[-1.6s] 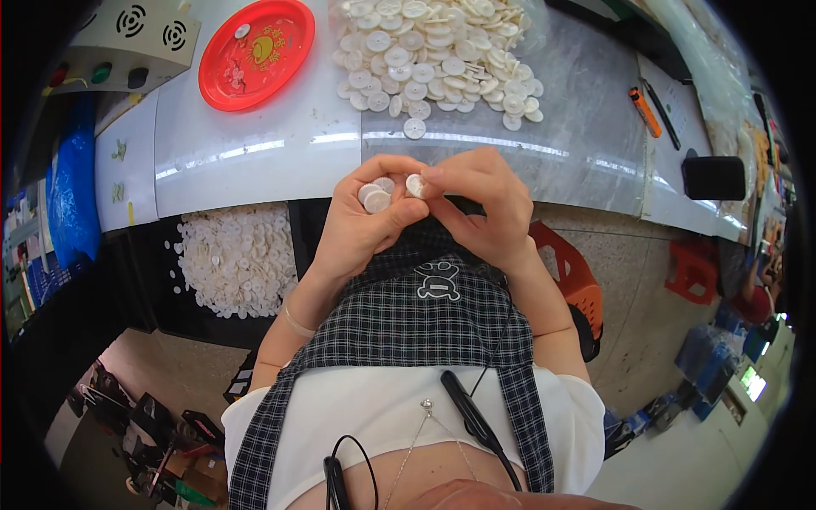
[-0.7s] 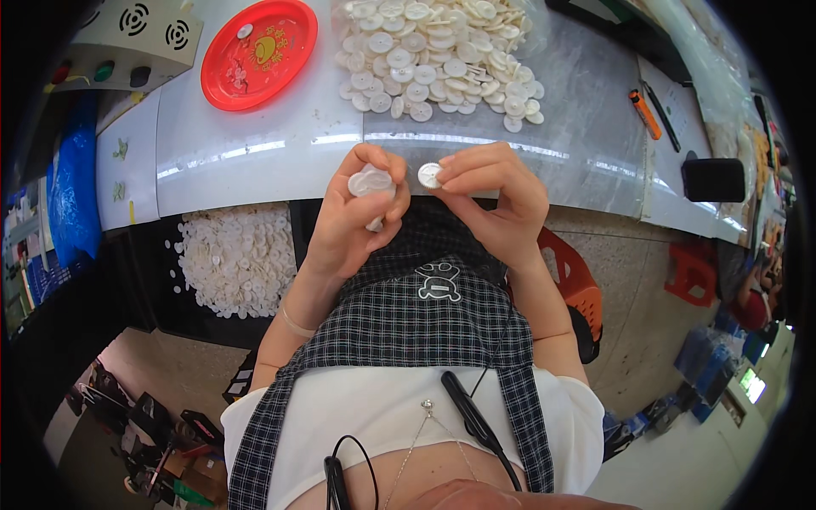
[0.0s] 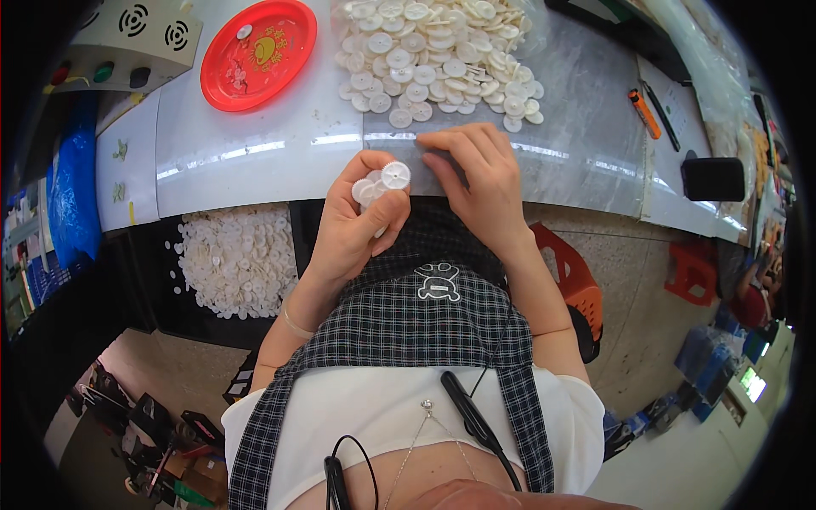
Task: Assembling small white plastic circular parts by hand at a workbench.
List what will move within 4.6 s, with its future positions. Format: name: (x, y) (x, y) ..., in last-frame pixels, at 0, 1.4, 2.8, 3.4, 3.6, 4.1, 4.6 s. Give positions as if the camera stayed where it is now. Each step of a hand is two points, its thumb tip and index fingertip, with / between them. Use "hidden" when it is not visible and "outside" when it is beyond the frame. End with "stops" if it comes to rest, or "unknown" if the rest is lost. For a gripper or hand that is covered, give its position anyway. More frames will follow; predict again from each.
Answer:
bunch of white plastic discs: (374, 190) (362, 190) (365, 192) (350, 189) (299, 203) hidden hidden
white plastic disc: (400, 117) (388, 122) (397, 181) (374, 178) (318, 186) hidden hidden
white plastic disc: hidden hidden hidden (438, 133) (439, 133) (447, 127) (426, 171)
left hand: (405, 196)/(398, 170) (400, 188)/(390, 173) (414, 202)/(400, 168) (392, 196)/(379, 161) (340, 201)/(321, 175) (223, 227)/(210, 221) (435, 192)/(419, 154)
right hand: (436, 161)/(429, 135) (411, 153)/(405, 140) (428, 134)/(422, 106) (423, 140)/(428, 124) (422, 142)/(427, 126) (437, 137)/(440, 115) (439, 156)/(444, 138)

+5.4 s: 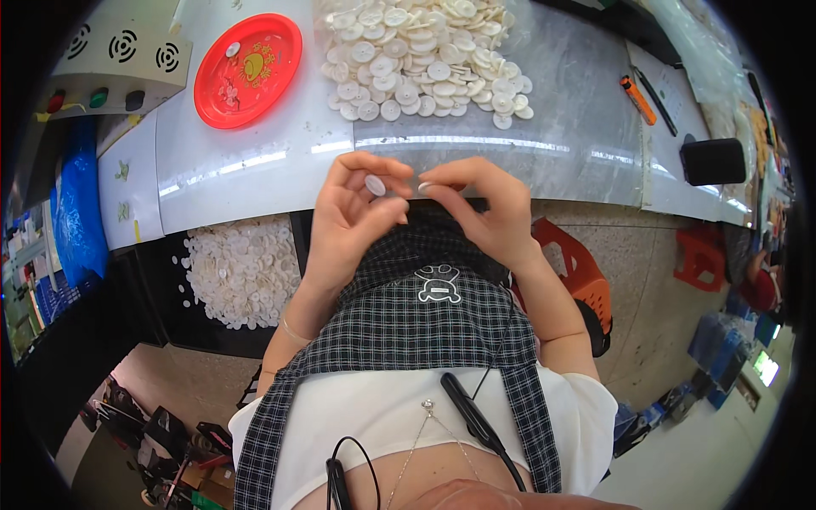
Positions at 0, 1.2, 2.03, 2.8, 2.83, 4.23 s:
bunch of white plastic discs: (375, 185) (383, 196) (367, 195) (388, 198) (386, 198) (418, 211)
white plastic disc: hidden (448, 131) (403, 178) hidden hidden hidden
white plastic disc: hidden (448, 143) (442, 168) (421, 189) (418, 189) hidden
white plastic disc: hidden hidden (474, 144) (474, 144) (473, 145) (441, 202)
left hand: (410, 201)/(387, 160) (422, 194)/(413, 159) (417, 197)/(400, 158) (435, 208)/(425, 176) (433, 207)/(422, 175) (435, 199)/(453, 194)
right hand: (430, 200)/(434, 178) (463, 138)/(469, 125) (443, 197)/(445, 187) (455, 169)/(465, 154) (460, 165)/(469, 152) (411, 274)/(421, 138)

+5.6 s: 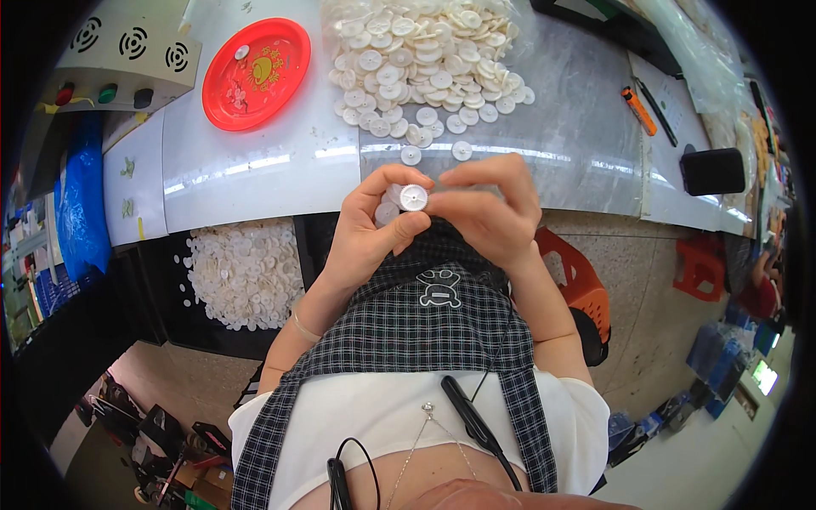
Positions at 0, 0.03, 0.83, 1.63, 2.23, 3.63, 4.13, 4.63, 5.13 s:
bunch of white plastic discs: (390, 205) (389, 204) (374, 196) (366, 197) (373, 195) (370, 198) (326, 188) (331, 194) (343, 199)
white plastic disc: (462, 150) (462, 150) (456, 160) (388, 188) hidden hidden hidden hidden hidden
white plastic disc: (416, 134) (416, 134) (416, 134) (412, 136) (405, 185) hidden hidden hidden hidden
left hand: (430, 217)/(430, 186) (428, 216)/(427, 184) (393, 202)/(393, 187) (410, 206)/(392, 172) (413, 201)/(403, 170) (419, 201)/(407, 178) (294, 154)/(336, 160) (304, 157)/(340, 163) (321, 162)/(357, 148)
right hand: (434, 205)/(436, 200) (438, 196)/(442, 187) (447, 171)/(459, 147) (414, 140)/(418, 127) (418, 174)/(425, 153) (419, 171)/(425, 154) (423, 250)/(416, 242) (360, 178)/(354, 166) (420, 263)/(402, 252)

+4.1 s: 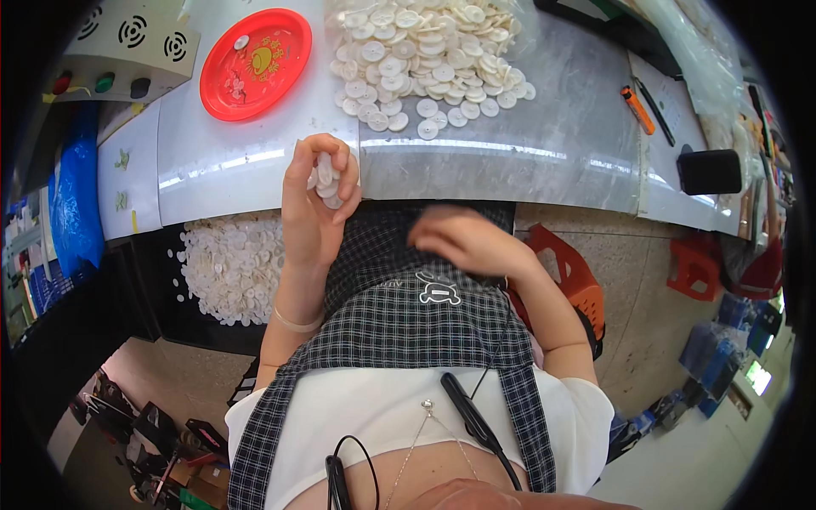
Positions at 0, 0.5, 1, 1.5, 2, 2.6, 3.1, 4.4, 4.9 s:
bunch of white plastic discs: (326, 180) (331, 186) (343, 191) (356, 192) (376, 200) (375, 205) (369, 198) (371, 193) (380, 194)
white plastic disc: (427, 129) (427, 129) (427, 129) (433, 185) (443, 177) (415, 189) (401, 182) hidden hidden
white plastic disc: (427, 107) (427, 107) (427, 107) (425, 165) (409, 149) (409, 149) (409, 149) (441, 185) (406, 184)
white plastic disc: (439, 120) (439, 120) (439, 120) (443, 167) (454, 156) (451, 176) (448, 192) hidden hidden
left hand: (295, 145)/(337, 151) (304, 148)/(340, 155) (321, 153)/(358, 140) (304, 151)/(381, 143) (415, 197)/(414, 166) (427, 208)/(418, 176) (416, 204)/(407, 170) (398, 201)/(378, 170) (420, 207)/(407, 171)
right hand: (422, 245)/(415, 236) (358, 172)/(352, 160) (418, 258)/(399, 247) (438, 215)/(434, 197) (447, 175)/(456, 155) (431, 183)/(443, 160) (457, 210)/(453, 195) (442, 196)/(445, 180) (423, 173)/(441, 139)

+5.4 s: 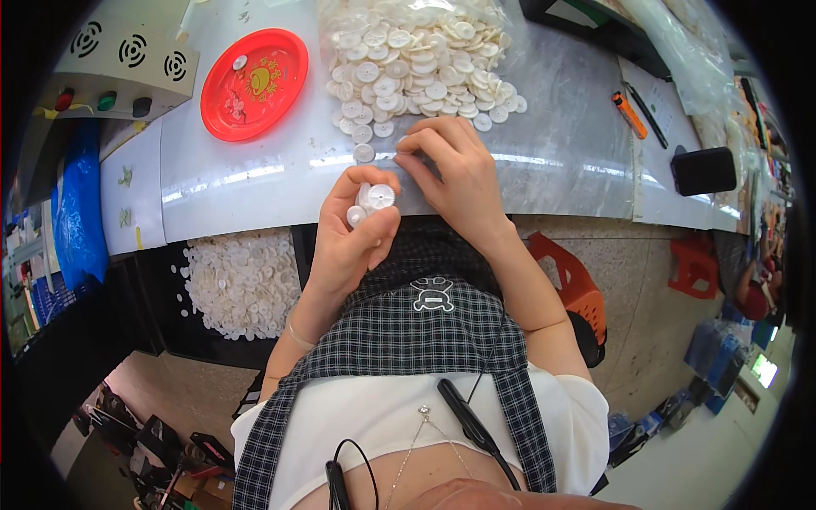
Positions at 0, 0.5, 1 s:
bunch of white plastic discs: (369, 204) (379, 222) (380, 230)
white plastic disc: (400, 157) (393, 176) (397, 188)
left hand: (398, 216)/(385, 176) (373, 176)/(403, 165) (383, 200)/(418, 183)
right hand: (406, 162)/(409, 144) (397, 191)/(421, 138) (463, 251)/(455, 242)

